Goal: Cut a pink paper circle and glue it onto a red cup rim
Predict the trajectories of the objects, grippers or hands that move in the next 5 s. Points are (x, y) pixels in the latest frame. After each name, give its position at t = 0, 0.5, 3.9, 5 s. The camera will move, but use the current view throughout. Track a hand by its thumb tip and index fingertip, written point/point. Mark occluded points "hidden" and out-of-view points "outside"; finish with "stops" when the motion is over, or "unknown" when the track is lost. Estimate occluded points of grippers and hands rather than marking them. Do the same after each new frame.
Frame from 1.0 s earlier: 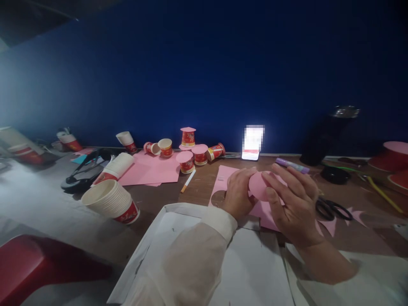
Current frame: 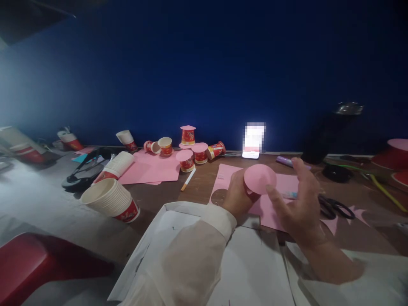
red cup with pink paper lid: (258, 182) (264, 185) hidden (179, 146)
right hand: (267, 186)/(294, 157) (255, 187)/(283, 160) (251, 190)/(259, 173) (258, 190)/(266, 173)

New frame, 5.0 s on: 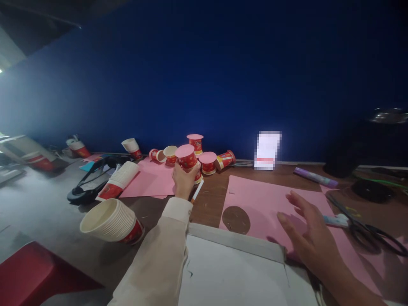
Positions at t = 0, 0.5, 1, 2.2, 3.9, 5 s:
white and blue glue tube: (334, 221) (334, 221) (334, 221) (334, 221) (352, 217) hidden
left hand: (198, 166)/(183, 158) (189, 167)/(171, 162) (222, 192)/(225, 186) (262, 209)/(267, 202) (266, 215)/(269, 209) (268, 216)/(271, 210)
right hand: (280, 215)/(287, 193) (313, 209)/(318, 188) (308, 205)/(304, 190) (360, 209)/(355, 207) (367, 212)/(360, 202) (339, 207)/(341, 193)

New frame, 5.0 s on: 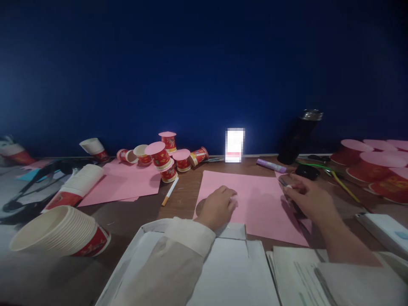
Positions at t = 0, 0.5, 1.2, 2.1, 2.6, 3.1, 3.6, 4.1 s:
small white glue cap: (288, 187) (261, 188) (257, 189) (296, 178) (296, 178) (297, 178) (251, 188) (241, 196)
left hand: (234, 202)/(237, 196) (239, 201)/(240, 194) (244, 203)/(245, 196) (241, 208)/(243, 197) (241, 207)/(244, 197) (238, 204)/(241, 192) (238, 194)/(236, 187) (246, 196)/(239, 193)
right hand: (286, 186)/(288, 176) (258, 185)/(260, 175) (256, 188)/(254, 179) (286, 175)/(297, 169) (287, 174)/(296, 172) (290, 173)/(296, 170) (251, 189)/(250, 174) (243, 198)/(239, 181)

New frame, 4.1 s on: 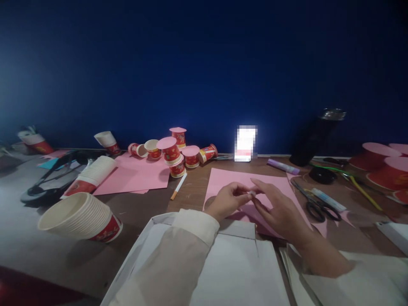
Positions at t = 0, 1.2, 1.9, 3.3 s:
white and blue glue tube: (329, 201) hidden (266, 201) (262, 202)
small white glue cap: (252, 195) (241, 183) (249, 189) (253, 197)
left hand: (258, 195)/(250, 192) (243, 182)/(238, 181) (249, 189)/(246, 185) (259, 198)/(249, 193)

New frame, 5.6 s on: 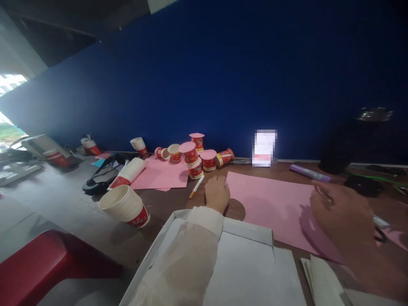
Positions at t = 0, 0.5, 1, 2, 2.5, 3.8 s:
red cup with pink lid and yellow band: (224, 157) (224, 157) (224, 157) (234, 150) (217, 137) (206, 146)
left hand: (226, 184)/(225, 181) (227, 183)/(224, 175) (220, 166)/(221, 164) (226, 159)/(229, 161) (215, 150)/(215, 150) (209, 157)/(207, 156)
right hand: (311, 191)/(306, 183) (277, 199)/(272, 189) (268, 202)/(261, 195) (269, 202)/(259, 197) (262, 203)/(257, 202) (261, 204)/(256, 203)

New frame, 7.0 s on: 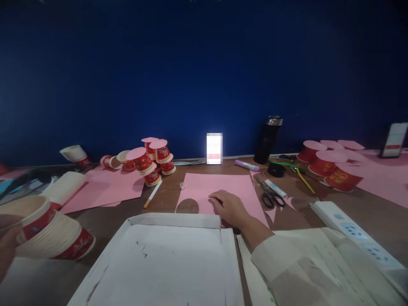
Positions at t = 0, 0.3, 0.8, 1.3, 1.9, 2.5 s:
open red and white paper cup: hidden hidden hidden (207, 173) (207, 171) (216, 176)
right hand: (212, 199)/(208, 199) (212, 199)/(208, 199) (213, 199)/(208, 199) (220, 192)/(214, 190) (228, 186)/(224, 183) (226, 189)/(222, 186)

